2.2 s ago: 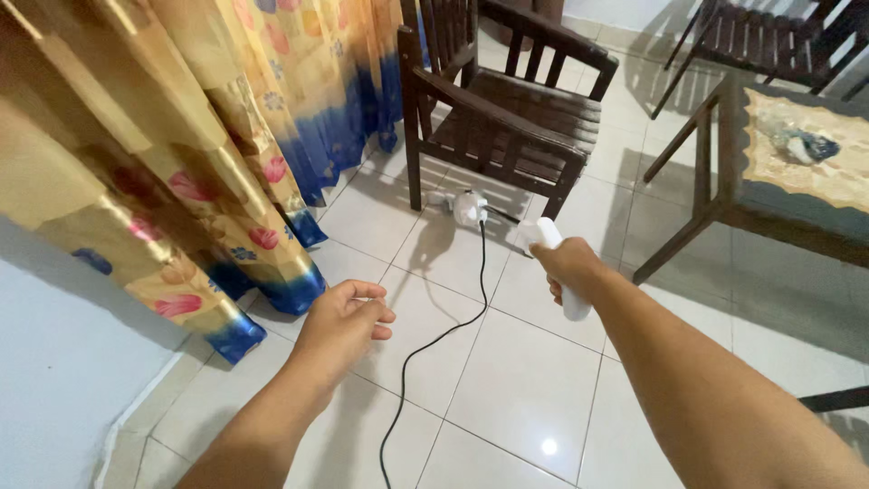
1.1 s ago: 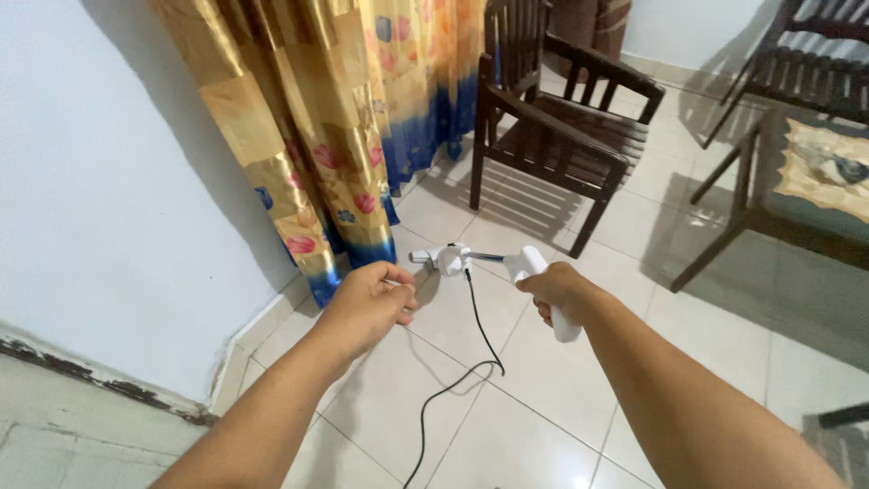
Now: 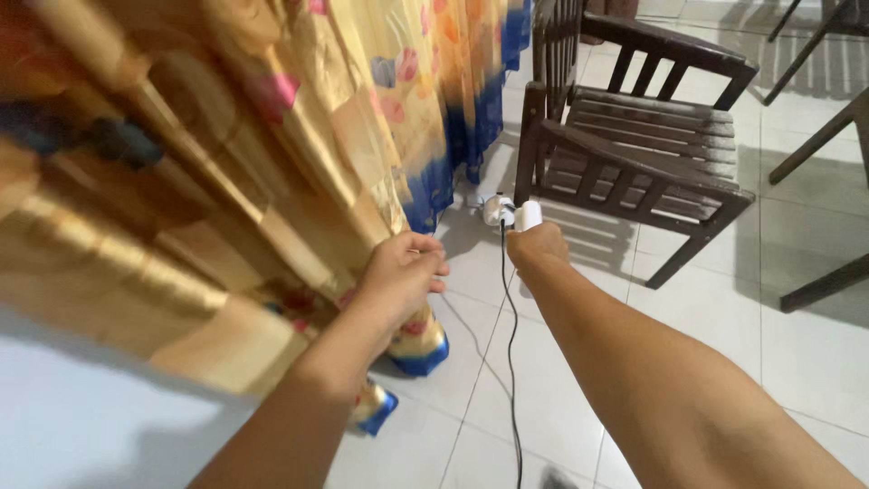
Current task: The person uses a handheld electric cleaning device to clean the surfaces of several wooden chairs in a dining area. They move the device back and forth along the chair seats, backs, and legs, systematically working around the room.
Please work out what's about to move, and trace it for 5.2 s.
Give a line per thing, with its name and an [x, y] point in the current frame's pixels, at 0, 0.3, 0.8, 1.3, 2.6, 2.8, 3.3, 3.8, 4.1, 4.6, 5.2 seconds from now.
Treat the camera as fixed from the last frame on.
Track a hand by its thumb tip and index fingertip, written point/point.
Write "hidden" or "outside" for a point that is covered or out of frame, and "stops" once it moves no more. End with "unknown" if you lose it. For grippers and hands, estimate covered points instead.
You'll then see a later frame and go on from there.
white corded stick vacuum cleaner: [511, 212] [496, 200] [504, 184] [500, 210] [464, 202] [480, 210] [534, 214] [551, 218] [558, 255] [582, 368] [585, 296]
left hand: [439, 254]/[441, 252] [445, 236]/[448, 231] [432, 232]/[440, 227] [428, 253]/[435, 247] [368, 266]/[377, 259] [404, 264]/[412, 254] [445, 268]/[452, 260] [514, 284]/[520, 269] [489, 358]/[489, 342] outside [517, 428]/[515, 403]
right hand: [511, 234]/[529, 244] [480, 220]/[494, 238] [501, 192]/[500, 205] [510, 204]/[505, 223] [467, 182]/[463, 200] [498, 193]/[494, 212] [576, 208]/[586, 238] [589, 235]/[588, 252] [617, 261]/[634, 286] [649, 329]/[691, 373] [649, 274]/[674, 310]

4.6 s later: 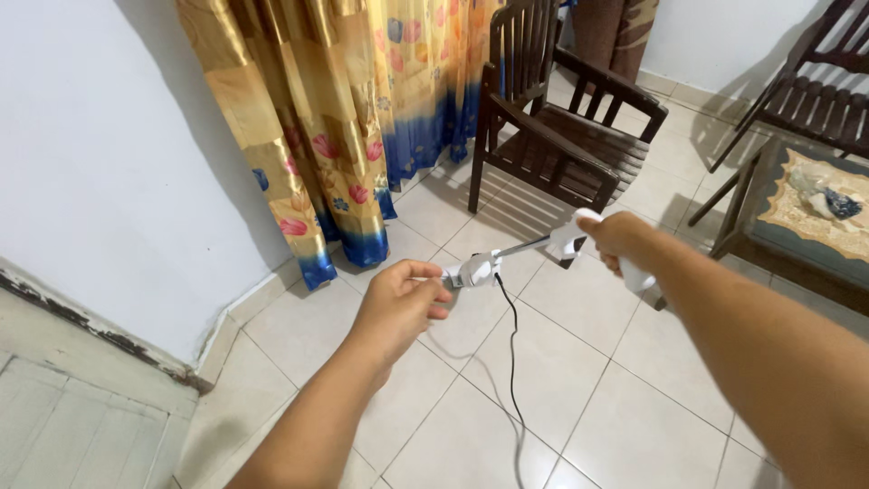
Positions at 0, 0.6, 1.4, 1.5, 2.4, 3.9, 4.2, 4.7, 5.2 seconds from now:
white corded stick vacuum cleaner: [524, 246] [540, 207] [551, 200] [560, 207] [601, 309] [591, 353] [597, 399] [669, 343] [696, 338]
left hand: [435, 283]/[443, 277] [463, 227]/[466, 222] [495, 213]/[497, 212] [494, 222]/[496, 221] [501, 331]/[498, 316] [488, 377]/[493, 363] [491, 461]/[499, 436] [611, 405]/[608, 392] [632, 393]/[626, 379]
right hand: [576, 221]/[599, 255] [589, 195]/[603, 227] [587, 211]/[598, 240] [600, 217]/[611, 246] [663, 261]/[675, 291] [641, 376]/[643, 379] [629, 420]/[636, 427] [688, 379]/[694, 387] [708, 363]/[717, 373]

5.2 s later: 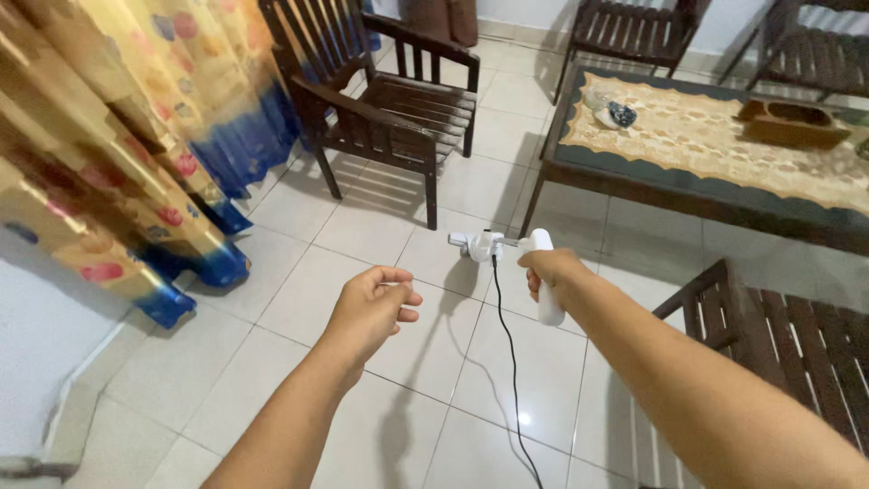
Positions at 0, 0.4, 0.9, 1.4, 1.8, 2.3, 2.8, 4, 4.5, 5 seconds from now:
white corded stick vacuum cleaner: [511, 243] [539, 256] [524, 236] [487, 229] [481, 221] [478, 226] [499, 175] [551, 195] [496, 169] [527, 202]
left hand: [403, 290]/[410, 282] [417, 260]/[424, 251] [398, 285]/[403, 278] [434, 249]/[436, 243] [441, 251]/[442, 245] [409, 273]/[410, 268] [478, 275]/[480, 271] [448, 256]/[451, 248] [404, 256]/[408, 249] [399, 247]/[407, 242]
right hand: [522, 263]/[529, 269] [563, 262]/[573, 273] [561, 281]/[565, 282] [509, 290]/[514, 289] [495, 259]/[499, 259] [503, 263]/[506, 261] [520, 215]/[522, 211] [611, 172]/[606, 177] [531, 181]/[536, 185] [578, 181]/[584, 193]

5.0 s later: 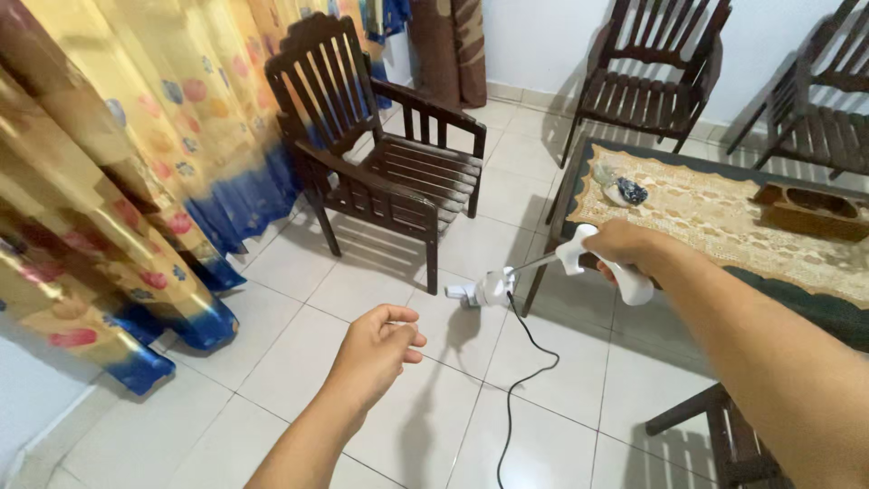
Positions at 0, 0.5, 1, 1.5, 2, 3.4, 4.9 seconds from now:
white corded stick vacuum cleaner: [535, 264] [526, 252] [519, 214] [527, 202] [531, 222] [561, 231] [569, 202]
left hand: [408, 331]/[416, 321] [429, 272]/[436, 264] [425, 273]/[430, 264] [451, 252]/[454, 247] [457, 253]/[462, 248] [473, 224]/[480, 225] [501, 177]/[509, 179]
right hand: [587, 245]/[593, 254] [555, 216]/[554, 225] [526, 206]/[529, 211] [551, 228]/[548, 217] [573, 212]/[569, 217] [620, 231]/[618, 225] [598, 201]/[617, 206]

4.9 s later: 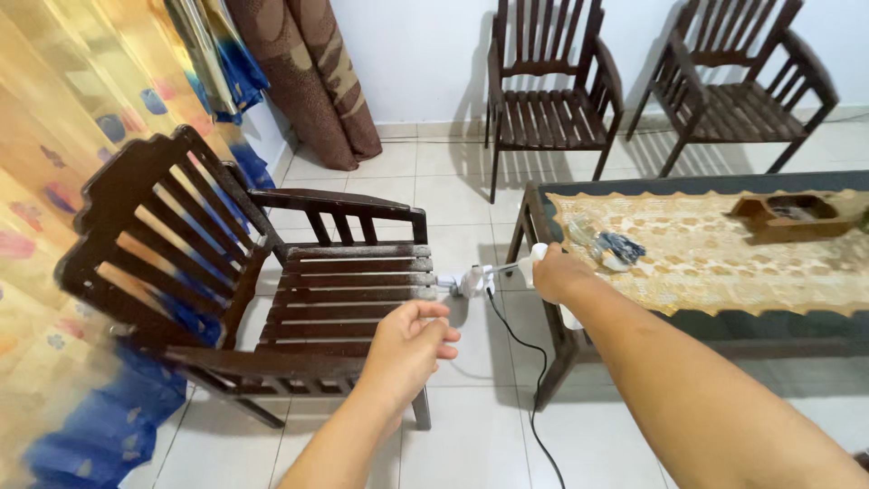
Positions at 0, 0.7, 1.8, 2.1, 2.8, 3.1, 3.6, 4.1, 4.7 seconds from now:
white corded stick vacuum cleaner: [505, 268] [532, 275] [497, 169] [491, 155] [480, 121] [491, 126] [508, 142] [509, 129] [473, 111]
left hand: [440, 326]/[447, 315] [436, 297]/[443, 285] [441, 149]/[444, 147] [439, 148]/[443, 148] [427, 125]/[430, 132] [436, 115]/[440, 119] [429, 119]/[432, 122] [416, 109]/[418, 111] [392, 133]/[392, 139]
right hand: [537, 259]/[555, 252] [597, 281]/[589, 271] [524, 168]/[540, 165] [520, 157]/[533, 156] [510, 127]/[523, 120] [520, 119]/[533, 114] [548, 114]/[558, 124] [555, 122]/[561, 111] [508, 127]/[510, 116]

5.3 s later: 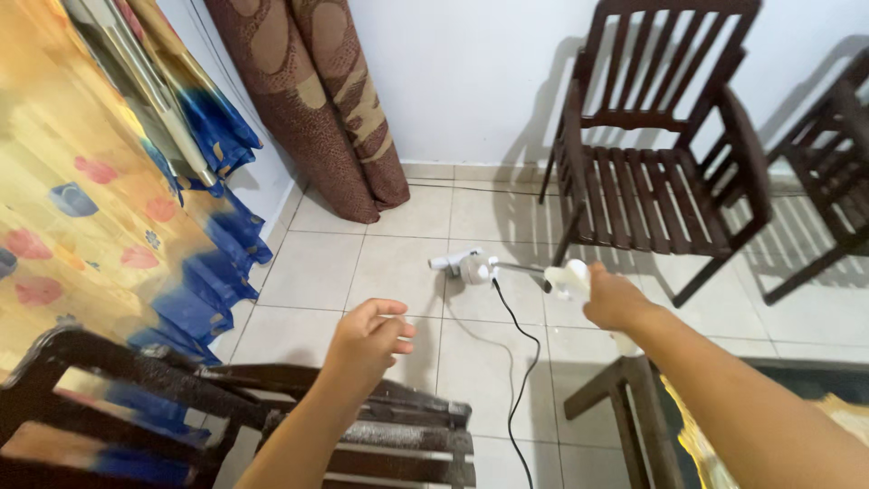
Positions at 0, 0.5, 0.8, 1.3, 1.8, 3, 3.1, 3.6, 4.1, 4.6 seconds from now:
white corded stick vacuum cleaner: [520, 269] [599, 331] [567, 300] [493, 220] [481, 222] [562, 324] [569, 326] [562, 276] [560, 218] [573, 231]
left hand: [396, 325]/[404, 315] [446, 382]/[456, 365] [433, 365]/[443, 353] [405, 308]/[410, 300] [396, 319]/[401, 309] [419, 387]/[433, 362] [421, 388]/[433, 365] [447, 353]/[458, 337] [485, 279]/[488, 271] [484, 293]/[490, 282]
right hand: [593, 302]/[594, 272] [741, 337]/[719, 300] [676, 306]/[668, 281] [555, 246]/[559, 218] [539, 249]/[544, 224] [607, 297]/[612, 308] [611, 295]/[618, 307] [568, 259]/[572, 266] [584, 240]/[587, 231] [598, 266]/[598, 253]

